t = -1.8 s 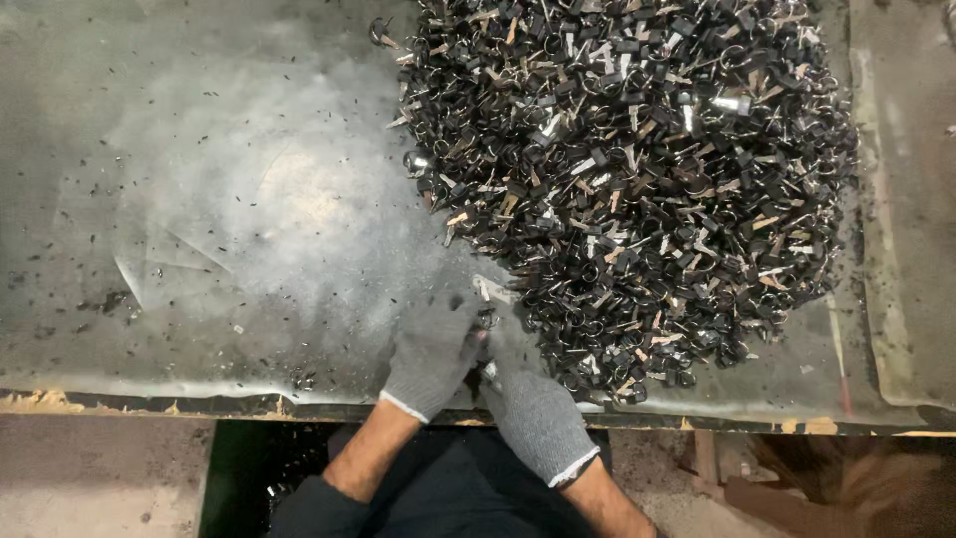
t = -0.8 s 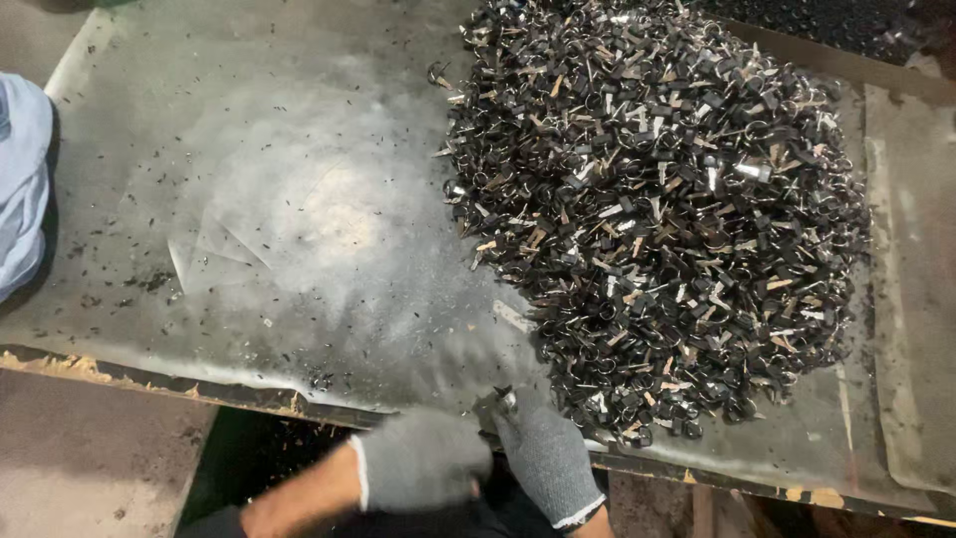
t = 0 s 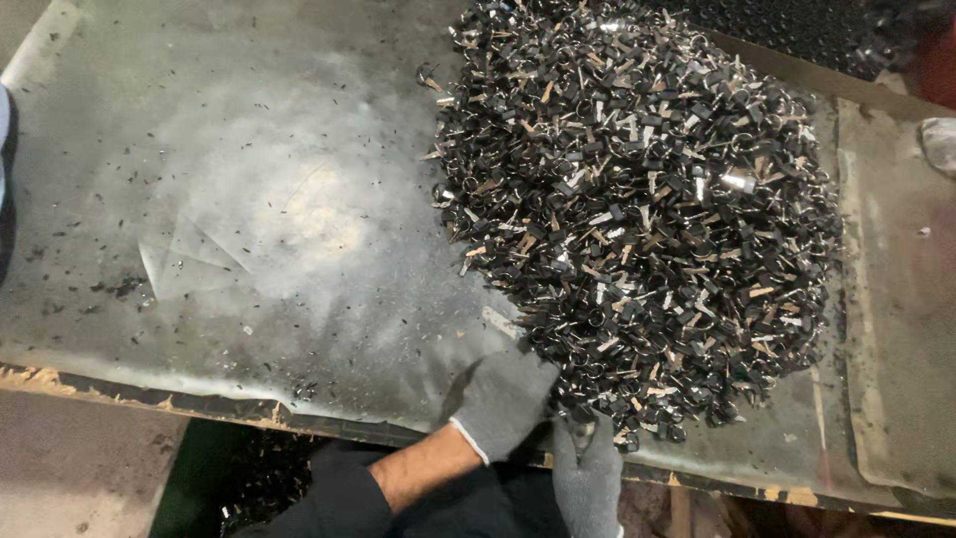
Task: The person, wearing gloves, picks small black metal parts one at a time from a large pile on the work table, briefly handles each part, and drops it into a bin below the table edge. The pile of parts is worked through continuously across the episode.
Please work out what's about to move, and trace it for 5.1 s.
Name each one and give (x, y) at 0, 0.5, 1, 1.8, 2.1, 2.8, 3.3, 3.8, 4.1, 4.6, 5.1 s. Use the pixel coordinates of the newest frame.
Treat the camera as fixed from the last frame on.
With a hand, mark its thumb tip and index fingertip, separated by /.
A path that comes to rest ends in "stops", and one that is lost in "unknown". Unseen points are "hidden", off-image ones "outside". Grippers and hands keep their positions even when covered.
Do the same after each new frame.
small metal cutter: (583, 426) (480, 421) (535, 415) (494, 443) (491, 395) (505, 403) (480, 385) (475, 402) (497, 388) (458, 413) (479, 389)
black-headed keys on a ring: hidden (486, 368) (474, 378) (476, 382) (469, 381) (472, 365) (477, 372) (471, 391) (472, 379) (483, 372) (474, 365)
left hand: (546, 391)/(543, 373) (486, 374)/(487, 350) (454, 371)/(465, 342) (453, 378)/(464, 356) (453, 370)/(460, 351) (452, 393)/(458, 355) (454, 393)/(465, 373) (454, 400)/(445, 399) (457, 419)/(431, 421) (473, 374)/(484, 352) (455, 388)/(457, 372)
right hand: (559, 425)/(585, 406) (476, 442)/(497, 406) (512, 416)/(529, 398) (492, 460)/(501, 447) (489, 402)/(503, 391) (497, 416)/(508, 372) (484, 401)/(497, 379) (486, 417)/(495, 394) (484, 404)/(493, 393) (465, 432)/(479, 425) (470, 408)/(484, 382)

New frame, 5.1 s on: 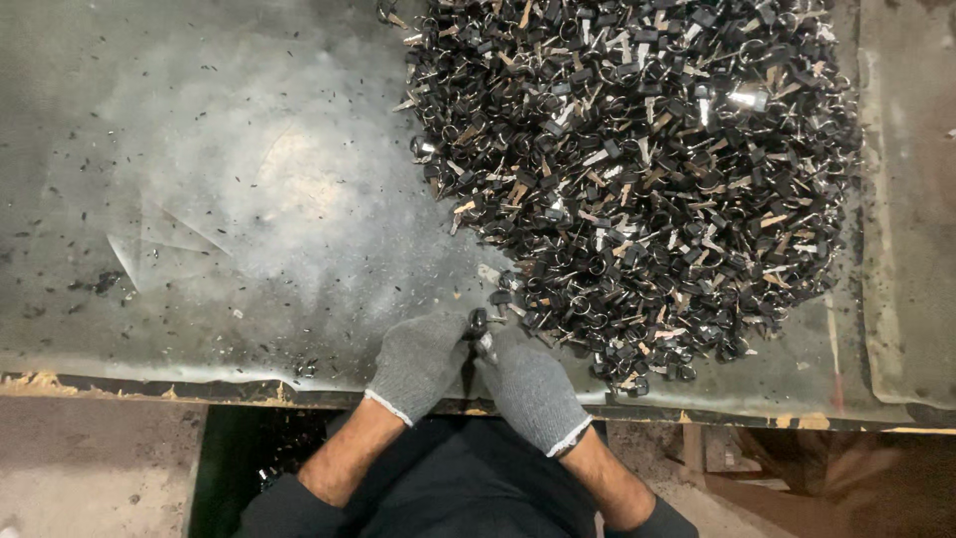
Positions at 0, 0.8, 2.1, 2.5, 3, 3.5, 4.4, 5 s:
small metal cutter: (485, 344) (499, 326) (487, 343) (490, 362) (474, 358) (475, 363) (487, 362) (487, 343)
black-headed keys on a ring: (478, 321) (472, 326) (470, 328) (478, 344) (471, 343) (483, 341) hidden hidden
black-headed keys on a ring: (511, 285) (511, 285) (511, 285) (511, 285) (511, 285) (511, 285) (511, 285) (488, 324)
left hand: (461, 345)/(462, 330) (463, 351)/(467, 324) (455, 357)/(461, 334) (460, 353)/(457, 336) (454, 361)/(470, 335) (457, 367)/(475, 345) (493, 311)/(489, 288) (464, 350)/(470, 332)
right hand: (479, 363)/(490, 337) (509, 356)/(516, 338) (477, 359)/(487, 349) (497, 377)/(510, 357) (467, 390)/(476, 376) (484, 382)/(496, 377) (492, 384)/(505, 355) (502, 360)/(506, 346)

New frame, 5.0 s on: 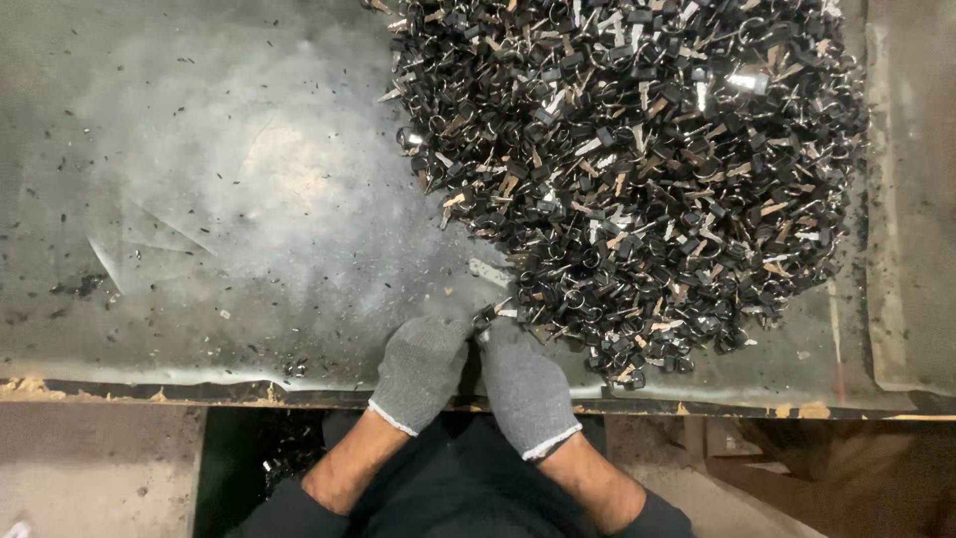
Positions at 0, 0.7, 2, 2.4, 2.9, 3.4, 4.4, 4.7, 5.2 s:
small metal cutter: (484, 336) (484, 332) (486, 347) (482, 341) (493, 334) (490, 335) (480, 344) (479, 355) (482, 352)
black-headed keys on a ring: (484, 317) (478, 310) (471, 323) (474, 321) (474, 322) (478, 323) (474, 331) (470, 334) (427, 351)
left hand: (461, 344)/(467, 325) (454, 346)/(460, 317) (466, 345)/(458, 329) (459, 346)/(460, 321) (466, 338)/(465, 310) (457, 340)/(464, 319) (456, 346)/(453, 334) (455, 346)/(461, 322) (405, 372)/(405, 351)
right hand: (499, 353)/(503, 339) (477, 354)/(489, 336) (484, 367)/(493, 329) (484, 360)/(499, 337) (495, 355)/(498, 342) (492, 347)/(500, 334) (493, 358)/(511, 310) (496, 369)/(500, 342) (481, 372)/(484, 317)

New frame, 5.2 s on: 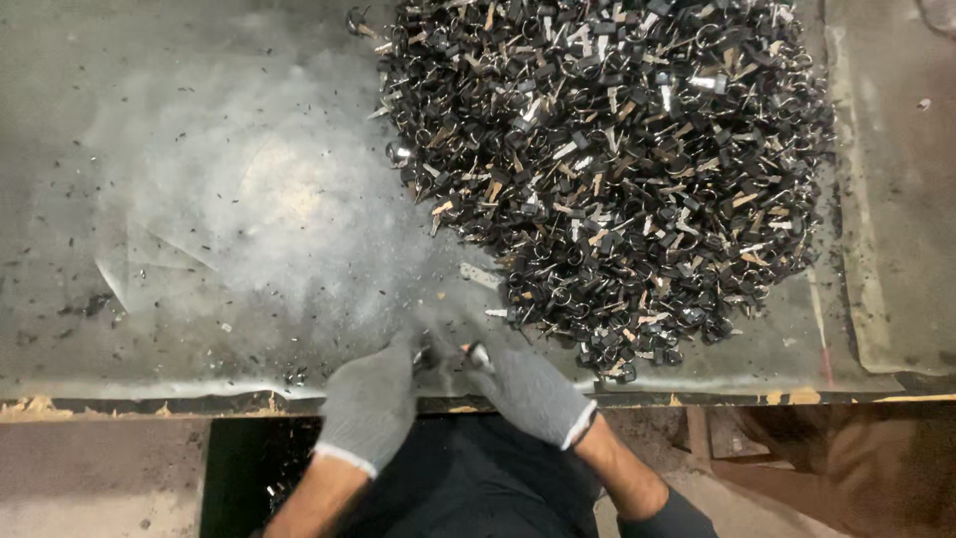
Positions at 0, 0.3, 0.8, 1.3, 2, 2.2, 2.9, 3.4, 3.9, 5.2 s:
small metal cutter: (478, 356) (485, 374) (489, 352) (483, 335) (483, 330) (475, 343) (488, 354) (473, 353) (481, 352) (480, 335)
black-headed keys on a ring: (514, 315) (511, 313) (475, 336) (481, 325) (466, 317) (468, 321) (477, 340) (475, 325) (476, 331) (479, 312)
left hand: (404, 379)/(403, 359) (504, 323)/(511, 300) (458, 346)/(462, 325) (466, 346)/(474, 328) (456, 349)/(464, 329) (452, 347)/(465, 330) (460, 351)/(458, 332) (453, 351)/(467, 326) (456, 357)/(463, 326) (458, 349)/(474, 325)
right hand: (478, 375)/(479, 321) (483, 392)/(493, 361) (488, 365)/(502, 351) (494, 359)/(496, 339) (491, 357)/(500, 332) (494, 363)/(493, 346) (500, 372)/(509, 352) (475, 371)/(482, 347) (473, 368)/(486, 344) (491, 356)/(500, 338)

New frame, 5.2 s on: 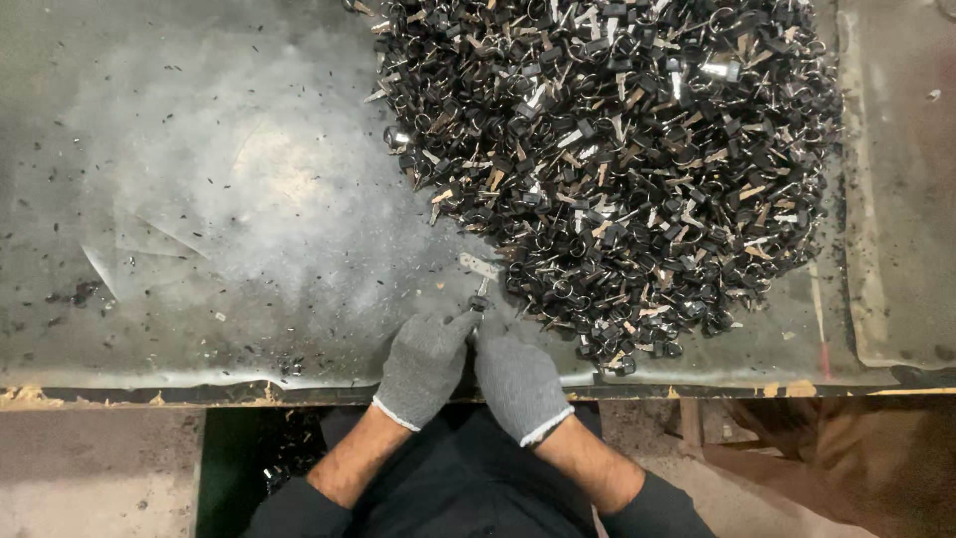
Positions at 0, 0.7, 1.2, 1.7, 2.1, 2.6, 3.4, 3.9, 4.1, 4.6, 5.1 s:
small metal cutter: (478, 324) (476, 345) (488, 348) (490, 364) (497, 333) (492, 333) (484, 334) stops
black-headed keys on a ring: (478, 302) (473, 323) (404, 365) hidden hidden hidden hidden hidden hidden hidden hidden
black-headed keys on a ring: hidden hidden hidden (529, 290) (466, 306) (487, 307) (483, 319) (484, 314) (483, 311) (483, 306) (480, 314)
left hand: (456, 339)/(473, 314) (459, 351)/(453, 352) (373, 363)/(383, 366) (524, 294)/(532, 271) (466, 326)/(463, 300) (462, 326)/(481, 292) (465, 334)/(470, 315) (462, 344)/(462, 329) (463, 345)/(466, 332) (462, 336)/(464, 318) (462, 343)/(464, 315)
right hand: (489, 345)/(498, 327) (497, 364)/(507, 347) (488, 362)/(501, 360) (497, 381)/(508, 375) (494, 352)/(518, 334) (498, 343)/(501, 325) (481, 357)/(489, 351) (491, 349)/(508, 336) (495, 350)/(504, 333) (508, 349)/(507, 328) (489, 346)/(504, 332)

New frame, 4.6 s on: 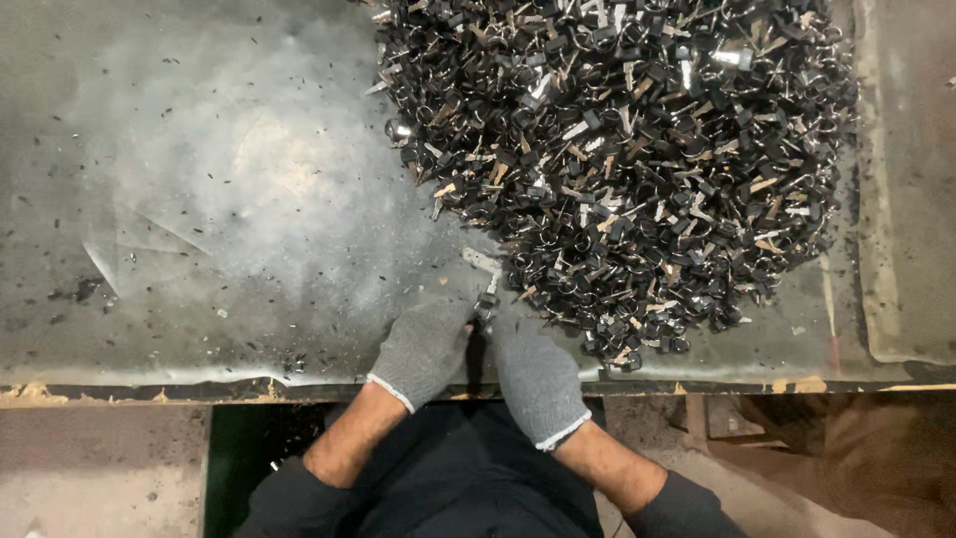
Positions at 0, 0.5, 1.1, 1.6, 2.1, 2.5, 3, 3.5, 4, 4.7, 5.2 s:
black-headed keys on a ring: (487, 300) (484, 309) (487, 301) (493, 313) (494, 306) (506, 308) (490, 300) (488, 304) (489, 302) (491, 305) (495, 307)
left hand: (467, 331)/(468, 313) (466, 339)/(468, 310) (459, 335)/(471, 304) (461, 339)/(465, 324) (476, 356)/(468, 346) (496, 309)/(511, 291) (467, 323)/(479, 297) (477, 322)/(489, 293) (477, 319)/(490, 291) (478, 321)/(491, 293) (469, 332)/(479, 308)
right hand: (513, 344)/(512, 323) (494, 341)/(508, 327) (482, 352)/(494, 336) (501, 350)/(507, 335) (494, 341)/(511, 331) (493, 356)/(511, 341) (495, 338)/(513, 325) (507, 339)/(508, 314) (504, 337)/(509, 318) (510, 341)/(510, 327) (498, 340)/(504, 331)

